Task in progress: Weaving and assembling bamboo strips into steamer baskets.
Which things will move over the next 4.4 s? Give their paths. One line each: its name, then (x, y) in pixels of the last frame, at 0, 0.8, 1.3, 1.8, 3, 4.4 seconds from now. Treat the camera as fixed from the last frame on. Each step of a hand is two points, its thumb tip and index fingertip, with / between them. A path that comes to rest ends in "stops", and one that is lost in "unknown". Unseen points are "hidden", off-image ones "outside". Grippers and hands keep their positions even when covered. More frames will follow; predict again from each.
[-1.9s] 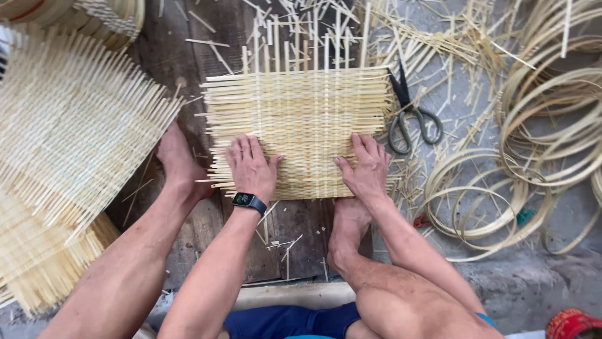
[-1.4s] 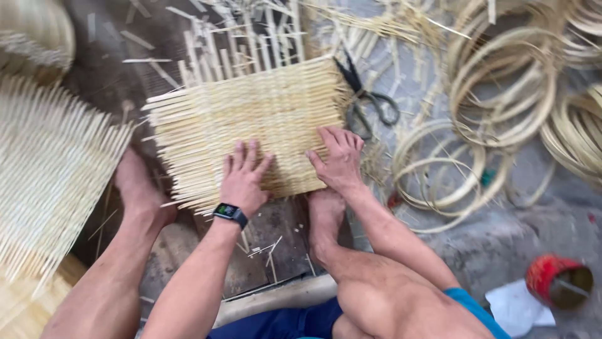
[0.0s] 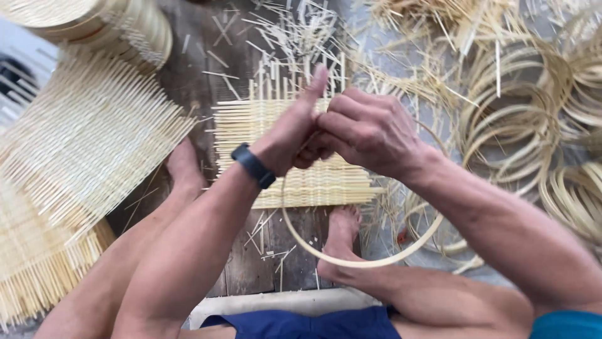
bamboo hoop: (363, 188) (336, 124) (331, 148) (323, 147) (306, 144) (299, 155)
left hand: (314, 71)/(315, 139) (257, 87)/(281, 97) (258, 96)/(258, 120) (257, 105)/(257, 125) (257, 143)/(254, 133) (253, 157)/(248, 152)
right hand: (320, 137)/(328, 128) (386, 75)/(385, 85) (391, 107)/(373, 118) (396, 106)/(399, 137) (354, 134)/(355, 130) (345, 151)/(351, 143)

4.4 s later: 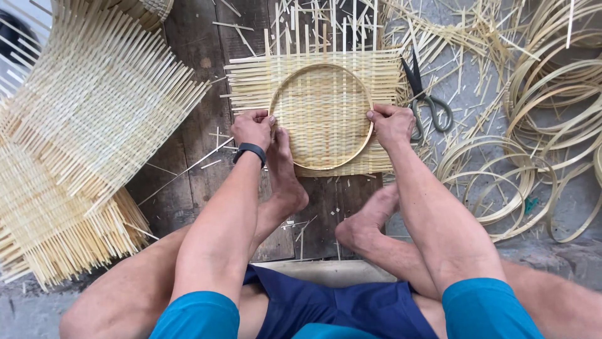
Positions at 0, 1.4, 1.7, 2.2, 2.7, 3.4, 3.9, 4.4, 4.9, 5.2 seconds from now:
woven bamboo mat: (316, 111) (335, 85) (333, 95) (333, 87) (327, 99) (324, 108) (328, 95) (332, 91) (331, 90) (330, 105)
bamboo hoop: (321, 117) (329, 123) (331, 129) (333, 124) (331, 134) (325, 134) (329, 128) (329, 133) (330, 134) (330, 137)
left hand: (271, 119)/(265, 113) (327, 73)/(325, 74) (329, 75)/(327, 75) (329, 73)/(329, 67) (329, 76)/(330, 74) (330, 67)/(320, 81) (337, 69)/(322, 81) (343, 70)/(329, 70) (353, 72)/(341, 79) (354, 77)/(334, 83)
right hand: (371, 112)/(378, 104) (301, 169)/(309, 129) (300, 174)/(308, 136) (309, 172)/(309, 135) (335, 100)/(337, 79) (355, 83)/(359, 82) (352, 79)/(357, 93) (353, 77)/(357, 89) (357, 80)/(363, 87) (368, 94)/(382, 94)

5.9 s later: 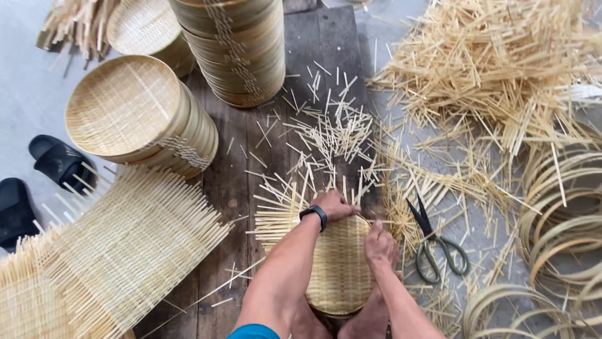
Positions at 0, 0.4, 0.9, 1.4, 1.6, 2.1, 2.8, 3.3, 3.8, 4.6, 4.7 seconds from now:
woven bamboo mat: (337, 258) (340, 248) (335, 243) (339, 219) (361, 201) (322, 196) (302, 195) (330, 198) (320, 218) stops
bamboo hoop: (339, 264) (341, 252) (335, 245) (339, 220) (362, 206) (320, 201) (301, 200) (330, 203) (320, 224) stops
round wooden mold: hidden hidden hidden hidden (353, 192) (319, 196) (300, 196) (330, 198) (320, 218) stops
black sock: hidden hidden hidden hidden hidden hidden outside outside outside (435, 305) (433, 312)
left hand: (360, 209)/(345, 208) (315, 203)/(310, 209) (314, 194)/(309, 206) (335, 192)/(316, 192) (357, 232)/(341, 215) (333, 229)/(312, 180) (310, 218)/(302, 177) (332, 226)/(315, 183) (476, 336)/(475, 314) (404, 285)/(417, 285) (416, 297)/(424, 299)
right hand: (379, 217)/(375, 228) (379, 211)/(376, 229) (377, 207)/(374, 215) (393, 194)/(384, 203) (424, 191)/(407, 188) outside outside outside outside (478, 305)/(466, 297) (469, 300)/(456, 293)

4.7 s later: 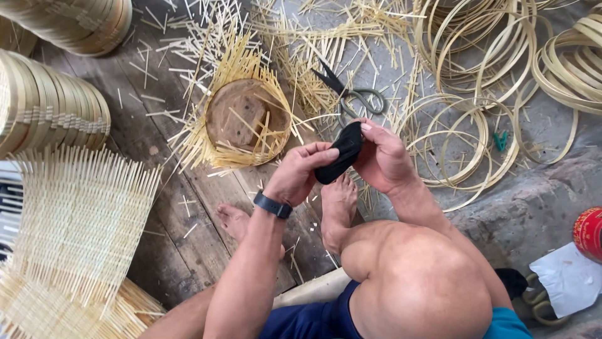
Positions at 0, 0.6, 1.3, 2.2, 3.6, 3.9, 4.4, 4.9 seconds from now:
black sock: (340, 153) (341, 163) (330, 154) (225, 149) (211, 186) (218, 186) (229, 193) (227, 191)
left hand: (322, 146)/(332, 145) (333, 170)/(335, 152) (291, 144)/(291, 123) (196, 152)/(191, 134) (204, 192)/(198, 192) (212, 192)/(203, 194) (213, 214)/(209, 210) (221, 208)/(212, 204)
right hand: (367, 128)/(354, 127) (353, 158)/(343, 126) (364, 137)/(353, 130) (218, 139)/(228, 129) (223, 187)/(228, 184) (235, 186)/(234, 183) (252, 188)/(253, 185) (243, 188)/(240, 181)

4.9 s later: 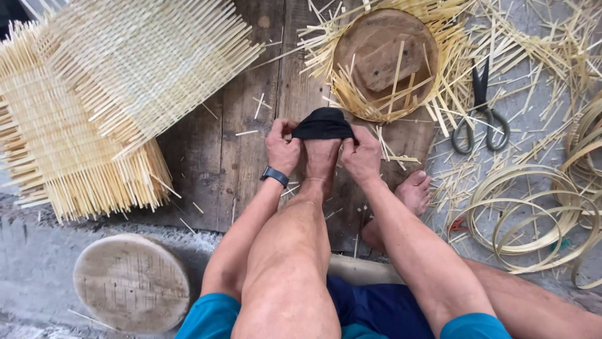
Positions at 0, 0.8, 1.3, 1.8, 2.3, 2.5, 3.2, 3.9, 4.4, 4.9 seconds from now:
black sock: (323, 125) (319, 127) (329, 104) (318, 97) (319, 93) (326, 91) (314, 83) (325, 117) (323, 132) (318, 119)
left hand: (297, 135)/(294, 127) (295, 147)/(293, 145) (306, 119)/(314, 108) (304, 88)/(303, 60) (306, 82)/(303, 57) (314, 89)/(319, 70) (310, 92)/(297, 71) (304, 123)/(312, 114) (298, 129)/(303, 117) (298, 110)/(296, 118)
right hand: (348, 136)/(347, 126) (340, 141)/(346, 148) (338, 92)/(332, 88) (329, 95)/(332, 65) (328, 88)/(339, 84) (331, 84)/(341, 74) (320, 91)/(322, 81) (342, 117)/(343, 109) (335, 133)/(340, 127) (342, 126)/(337, 127)

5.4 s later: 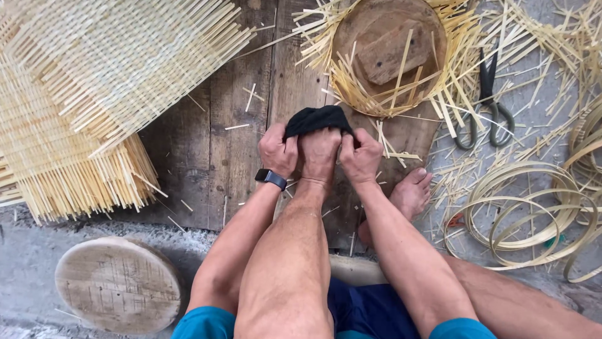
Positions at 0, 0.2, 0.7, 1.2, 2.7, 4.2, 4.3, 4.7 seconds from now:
black sock: (318, 120) (316, 117) (331, 121) (319, 117) (324, 135) outside stops
left hand: (290, 131)/(289, 125) (291, 123)/(290, 118) (291, 152)/(289, 144) (296, 148)/(293, 145) (301, 141)/(299, 136) unknown
right hand: (348, 132)/(350, 142) (349, 130)/(350, 136) (349, 143)/(351, 152) (336, 148)/(342, 150) (334, 144)/(339, 144) outside outside outside

